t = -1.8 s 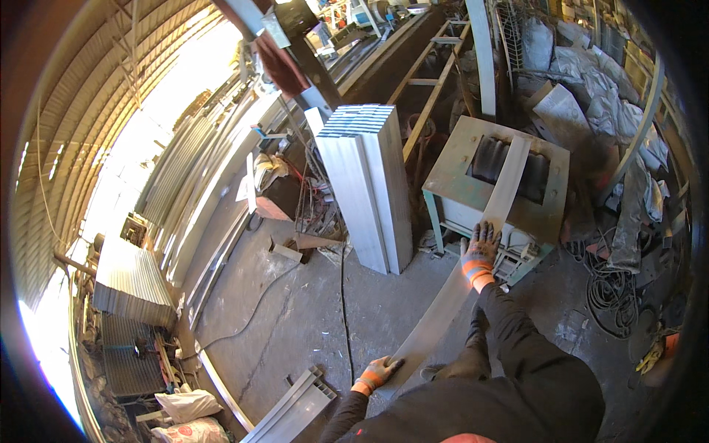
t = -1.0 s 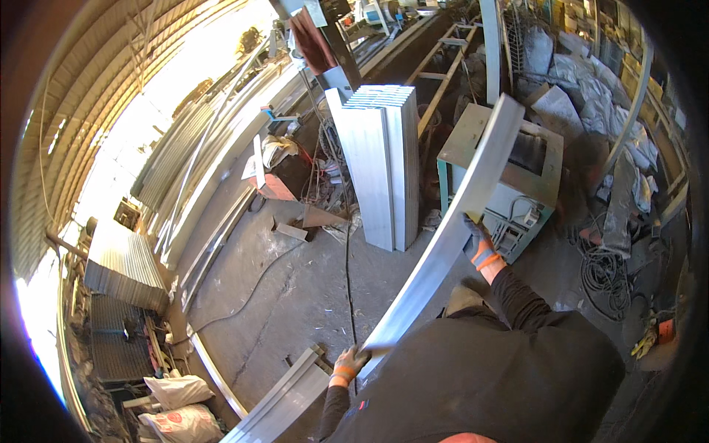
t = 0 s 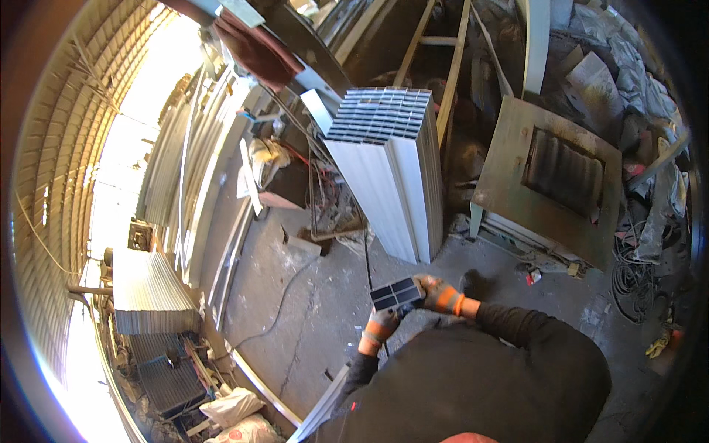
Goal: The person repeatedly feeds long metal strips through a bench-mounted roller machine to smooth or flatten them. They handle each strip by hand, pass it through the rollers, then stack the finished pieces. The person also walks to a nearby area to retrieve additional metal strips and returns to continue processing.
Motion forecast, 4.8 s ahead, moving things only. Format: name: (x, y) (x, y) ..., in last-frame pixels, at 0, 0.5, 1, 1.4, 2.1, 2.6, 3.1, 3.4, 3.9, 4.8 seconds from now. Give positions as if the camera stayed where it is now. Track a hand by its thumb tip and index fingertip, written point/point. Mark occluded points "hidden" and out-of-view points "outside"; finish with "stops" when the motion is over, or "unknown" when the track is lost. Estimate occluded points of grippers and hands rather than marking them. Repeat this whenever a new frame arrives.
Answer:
pair of long rectangular aluminium tubes: (398, 299) (419, 222) (425, 195) (414, 190) (412, 202) hidden hidden hidden hidden hidden
left hand: (407, 308)/(407, 297) (376, 259)/(363, 236) (341, 245)/(335, 233) (369, 239)/(363, 226) (370, 243)/(366, 233) (361, 330)/(363, 334) (340, 334)/(342, 334) (302, 326)/(305, 327) (291, 339)/(295, 340) (256, 327)/(258, 328)
right hand: (409, 303)/(410, 284) (411, 231)/(422, 223) (419, 198)/(428, 190) (408, 194)/(426, 191) (417, 210)/(434, 202) (455, 271)/(462, 275) (390, 261)/(390, 259) (328, 267)/(329, 265) (317, 281)/(320, 277) (303, 293)/(308, 291)

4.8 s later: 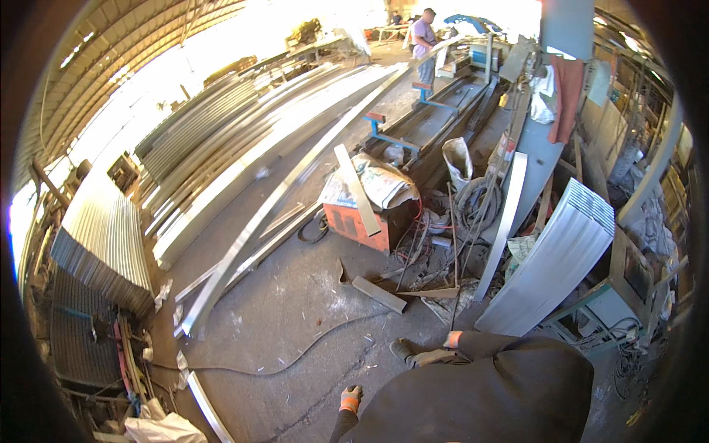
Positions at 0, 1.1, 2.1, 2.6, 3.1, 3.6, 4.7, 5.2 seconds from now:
left hand: (362, 384)/(362, 385) (370, 390)/(368, 390) (369, 386)/(366, 386) (369, 385)/(366, 385) (369, 386)/(367, 385) (369, 386)/(366, 385) (360, 397)/(358, 396) (314, 413)/(318, 416)
right hand: (445, 347)/(446, 346) (439, 351)/(439, 344) (441, 352)/(440, 344) (441, 351)/(440, 344) (440, 352)/(439, 345) (439, 351)/(439, 344) (426, 360)/(429, 356) (372, 361)/(376, 357)

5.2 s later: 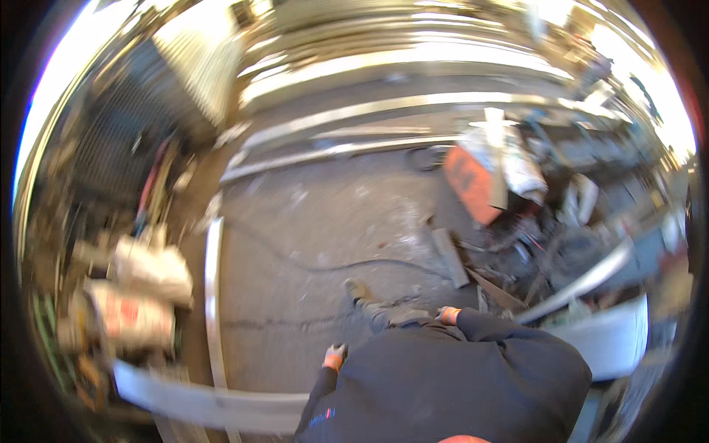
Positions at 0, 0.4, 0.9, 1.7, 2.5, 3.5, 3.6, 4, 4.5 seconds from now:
left hand: (349, 343)/(349, 348) (287, 341)/(290, 344) (243, 288)/(247, 293) (205, 171)/(204, 176) (299, 86)/(299, 89) (386, 51)/(383, 53) (404, 42)/(401, 44) (440, 39)/(437, 41) (468, 44)/(464, 46)
right hand: (431, 323)/(435, 320) (333, 247)/(334, 247) (246, 217)/(251, 214) (228, 138)/(233, 139) (300, 91)/(305, 97) (409, 81)/(411, 85) (416, 81)/(417, 88) (447, 76)/(448, 80) (499, 60)/(501, 65)

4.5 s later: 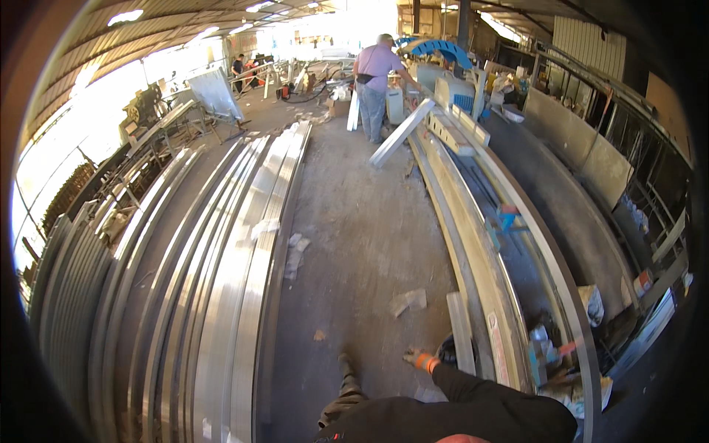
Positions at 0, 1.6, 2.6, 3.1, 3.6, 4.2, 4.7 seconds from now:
bundle of rectangular aluminium tubes: (402, 133) (402, 133) (410, 133) (402, 127) (383, 118) (374, 119) (348, 127)
left hand: (327, 413)/(323, 417) (363, 145)/(360, 148) (376, 125)/(373, 128) (372, 123)/(369, 126) (368, 110)/(364, 113) (364, 141)/(363, 146) (384, 152)/(385, 155)
right hand: (402, 359)/(405, 354) (419, 176)/(426, 180) (430, 103)/(428, 98) (415, 96)/(412, 90) (388, 88)/(382, 81) (372, 86)/(364, 85) (354, 88)/(343, 89)

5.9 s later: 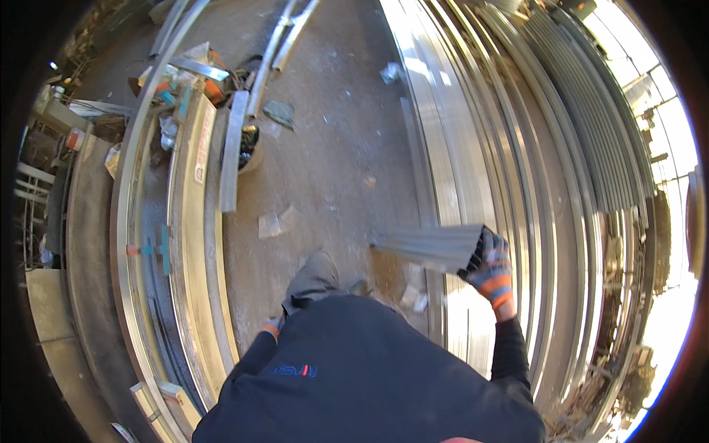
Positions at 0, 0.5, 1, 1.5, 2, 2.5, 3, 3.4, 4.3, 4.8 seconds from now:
bundle of rectangular aluminium tubes: (434, 247) (430, 124) (409, 24) outside outside outside outside outside outside outside
left hand: (284, 310)/(283, 315) (305, 133)/(298, 138) (316, 51)/(310, 56) (306, 34)/(304, 38) outside outside outside outside outside outside
right hand: (459, 271)/(484, 231) (438, 139)/(449, 110) (413, 26)/(415, 20) outside outside outside outside outside outside outside

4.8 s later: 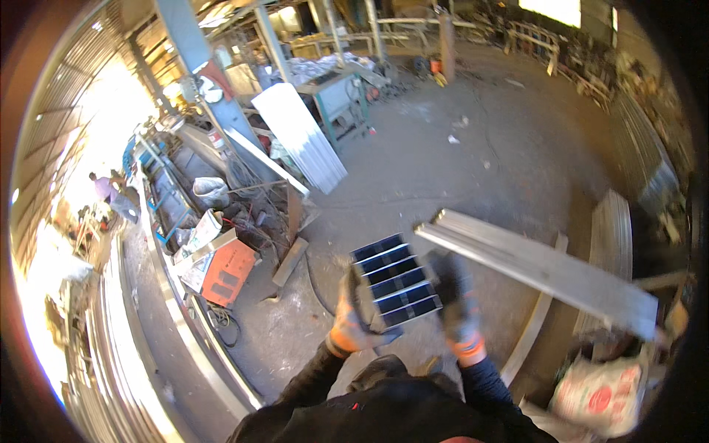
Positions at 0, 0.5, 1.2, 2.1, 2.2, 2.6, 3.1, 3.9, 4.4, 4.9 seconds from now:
bundle of rectangular aluminium tubes: (393, 284) (309, 147) (304, 83) (288, 97) (287, 98) (280, 105) (281, 97) stops
left hand: (398, 333)/(368, 271) (321, 163)/(283, 149) (314, 102)/(303, 98) (301, 96)/(281, 100) (299, 98)/(279, 101) (289, 103)/(272, 105) (289, 100)/(273, 105) (294, 95)/(282, 99) (282, 101)/(275, 107) (314, 101)/(305, 105)
right hand: (462, 317)/(448, 255) (328, 184)/(325, 160) (314, 97)/(312, 83) (303, 104)/(297, 105) (301, 105)/(295, 107) (289, 112)/(285, 114) (291, 96)/(285, 92) (288, 95)/(279, 94) (292, 89)/(290, 87) (306, 81)/(301, 79)

